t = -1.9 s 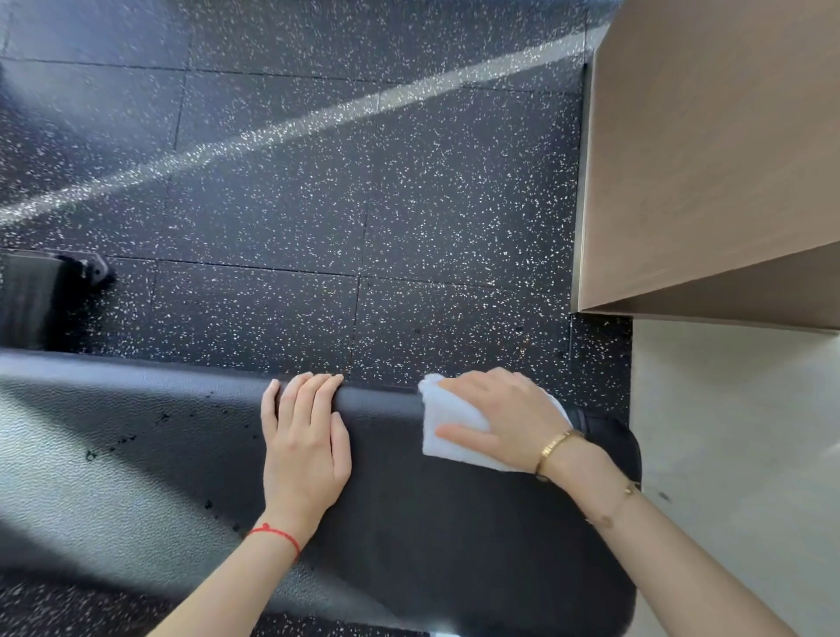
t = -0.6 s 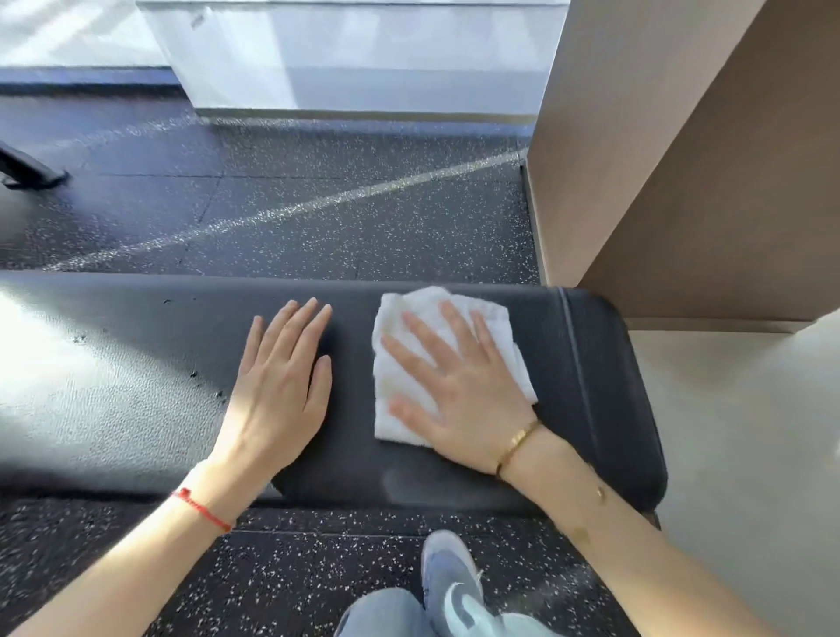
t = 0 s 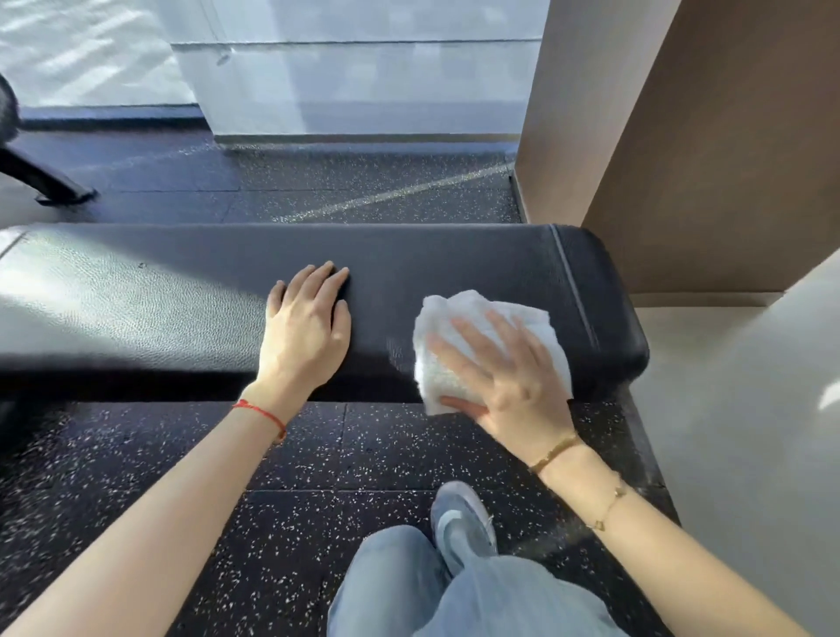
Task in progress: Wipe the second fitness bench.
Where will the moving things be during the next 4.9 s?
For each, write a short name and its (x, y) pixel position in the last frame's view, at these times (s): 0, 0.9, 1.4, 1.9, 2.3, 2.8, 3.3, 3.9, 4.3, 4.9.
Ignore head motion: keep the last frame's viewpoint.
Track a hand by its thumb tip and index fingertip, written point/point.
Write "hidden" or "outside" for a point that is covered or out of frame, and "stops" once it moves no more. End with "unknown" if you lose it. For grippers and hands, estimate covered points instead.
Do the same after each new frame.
white cleaning cloth: (488, 352) (534, 347) (506, 335) (448, 305) (551, 324) (566, 274) (599, 309) (604, 320) (616, 333) (614, 324)
left hand: (338, 301)/(341, 269) (340, 305)/(342, 271) (345, 300)/(344, 275) (342, 302)/(343, 274) (363, 302)/(362, 272) (496, 290)/(488, 256) (498, 292)/(491, 259) (493, 294)/(488, 260) (506, 294)/(493, 260) (504, 295)/(495, 262)
right hand: (452, 385)/(438, 332) (483, 361)/(497, 309) (463, 347)/(454, 304) (408, 315)/(396, 275) (508, 324)/(509, 283) (549, 271)/(556, 239) (588, 295)/(614, 255) (594, 306)/(618, 264) (609, 321)/(633, 279) (598, 322)/(623, 268)

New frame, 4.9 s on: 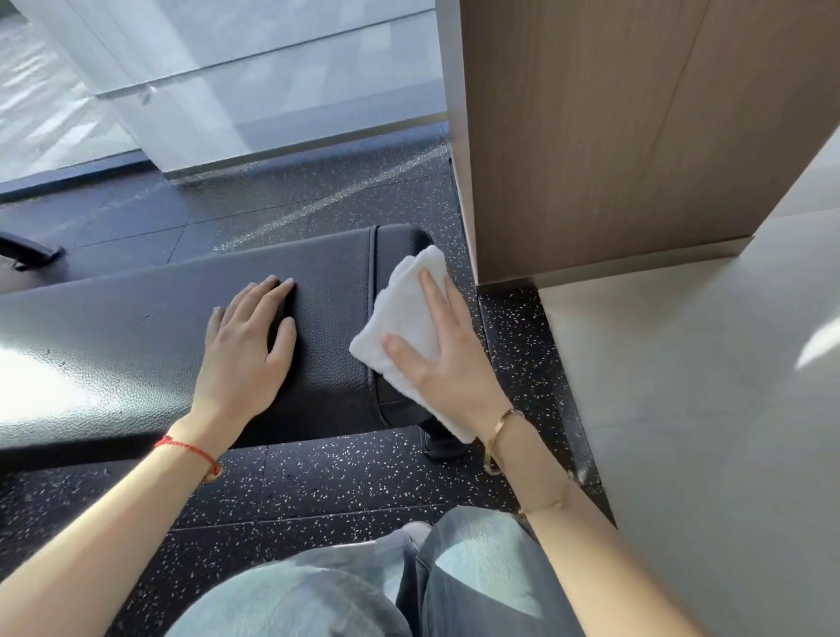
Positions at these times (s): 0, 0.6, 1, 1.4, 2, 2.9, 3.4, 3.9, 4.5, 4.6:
white cleaning cloth: (412, 334) (391, 354) (350, 359) (275, 376) (185, 350) (202, 280) (191, 307) (194, 353) (260, 268) (230, 268)
left hand: (288, 320)/(289, 282) (274, 320)/(282, 287) (180, 343)/(188, 313) (102, 355)/(117, 326) (82, 358)/(96, 326) (59, 343)/(78, 310) (69, 343)/(74, 309) (65, 342)/(71, 309) (100, 299)/(98, 269) (108, 293)/(106, 269)
right hand: (386, 336)/(420, 267) (349, 401)/(338, 334) (290, 422)/(298, 336) (218, 437)/(224, 350) (132, 367)/(143, 311) (152, 285)/(168, 250) (138, 316)/(161, 271) (137, 364)/(162, 310) (215, 269)/(226, 240) (181, 255)/(204, 247)

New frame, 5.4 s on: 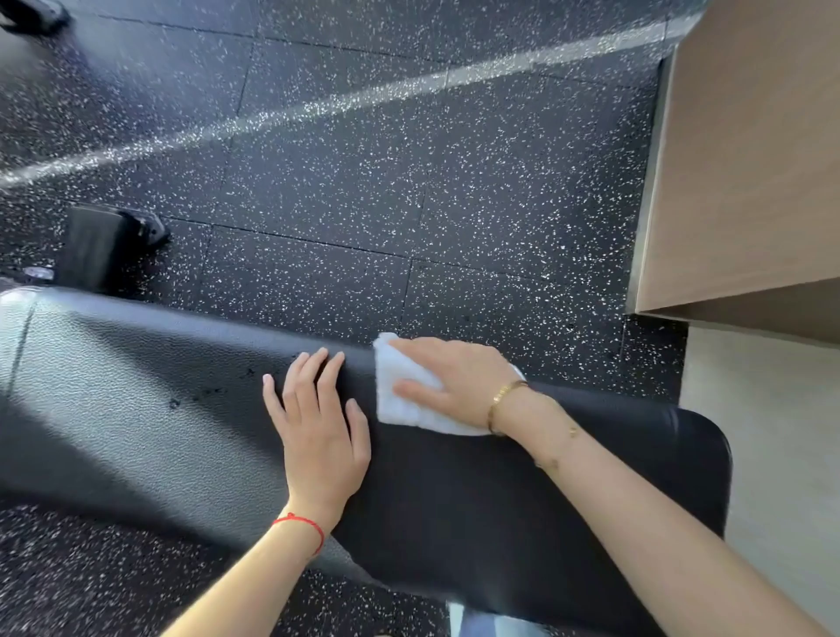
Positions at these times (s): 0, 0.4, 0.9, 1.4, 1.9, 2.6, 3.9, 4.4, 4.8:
white cleaning cloth: (440, 387) (412, 379) (450, 391) (624, 438) (530, 437) (501, 585) (302, 491) (246, 527) (220, 531)
left hand: (345, 400)/(330, 357) (344, 400)/(331, 358) (345, 402)/(333, 358) (432, 417)/(432, 368) (401, 456)/(401, 400) (346, 508)/(344, 460) (100, 440)/(94, 388) (92, 425)/(81, 382) (92, 428)/(85, 381)
right hand: (397, 383)/(388, 348) (370, 371)/(366, 345) (402, 381)/(399, 365) (581, 417)/(576, 377) (471, 439)/(477, 380) (430, 592)/(452, 542) (241, 498)/(242, 438) (184, 529)/(198, 457) (160, 540)/(174, 486)

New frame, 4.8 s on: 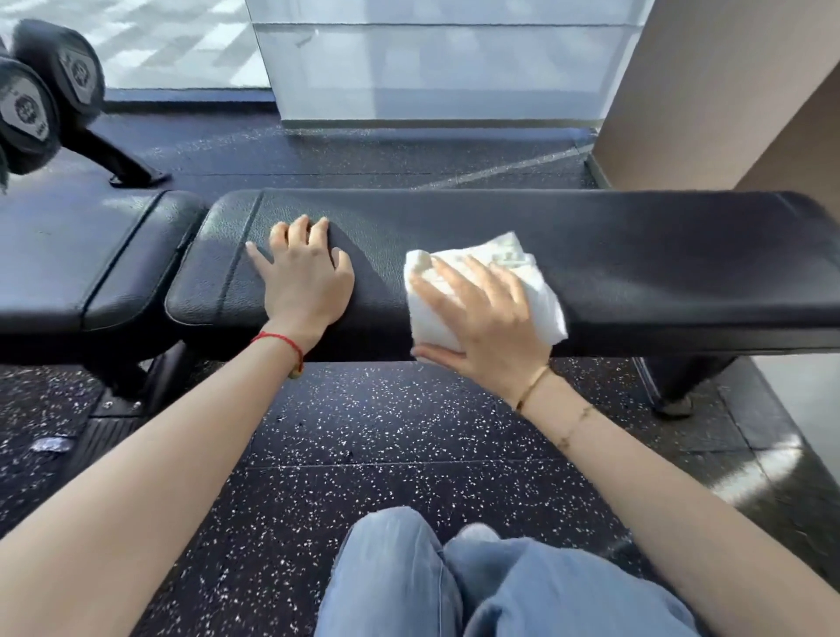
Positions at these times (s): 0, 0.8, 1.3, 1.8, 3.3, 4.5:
white cleaning cloth: (483, 297) (515, 314) (493, 313) (502, 310) (507, 218) (458, 202)
left hand: (334, 250)/(321, 223) (333, 252)/(324, 227) (332, 254)/(326, 231) (335, 254)/(327, 231) (322, 215)/(312, 193) (317, 222)/(303, 195)
right hand: (410, 342)/(424, 275) (445, 357)/(470, 280) (416, 343)/(447, 274) (433, 329)/(470, 268) (464, 197)/(465, 180) (412, 191)/(414, 202)

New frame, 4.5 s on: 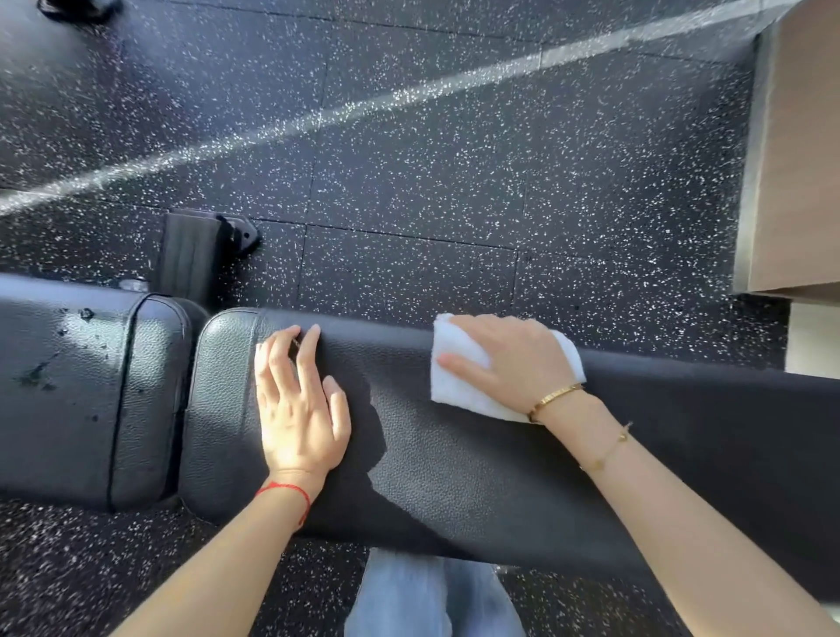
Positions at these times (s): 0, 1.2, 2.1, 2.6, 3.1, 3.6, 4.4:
white cleaning cloth: (499, 369) (549, 373) (316, 365) (275, 413) (267, 493) (298, 503) (355, 532)
left hand: (324, 381)/(306, 329) (319, 338)/(322, 313) (155, 406)/(150, 350) (159, 407)/(159, 357) (154, 416)/(147, 374) stops
right hand: (442, 354)/(447, 321) (495, 347)/(509, 342) (257, 373)/(267, 314) (214, 430)/(220, 362) (206, 515)/(197, 466) (233, 508)/(236, 477) (292, 520)/(307, 487)

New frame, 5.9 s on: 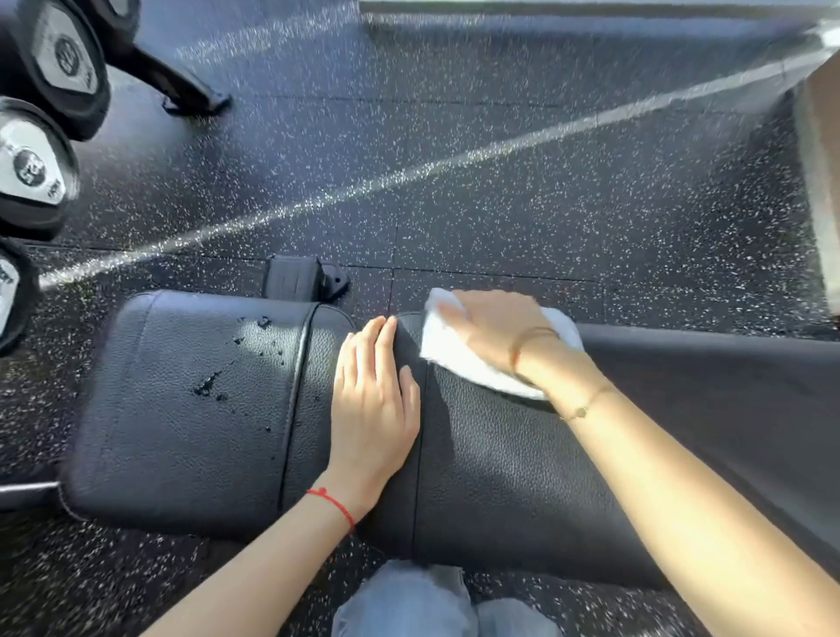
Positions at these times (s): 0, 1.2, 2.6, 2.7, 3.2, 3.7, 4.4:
white cleaning cloth: (496, 344) (513, 340) (415, 477) (398, 477) (289, 358) (259, 345) (278, 403)
left hand: (398, 365)/(386, 324) (396, 368)/(386, 326) (228, 448)/(215, 396) (221, 452)/(210, 397) (134, 412)/(126, 359) (129, 412)/(125, 361) (130, 406)/(121, 363)
right hand: (444, 291)/(454, 324) (460, 294)/(475, 329) (353, 455)/(351, 402) (340, 445)/(341, 390) (214, 353)/(206, 304) (181, 342)/(172, 292) (210, 410)/(198, 353)

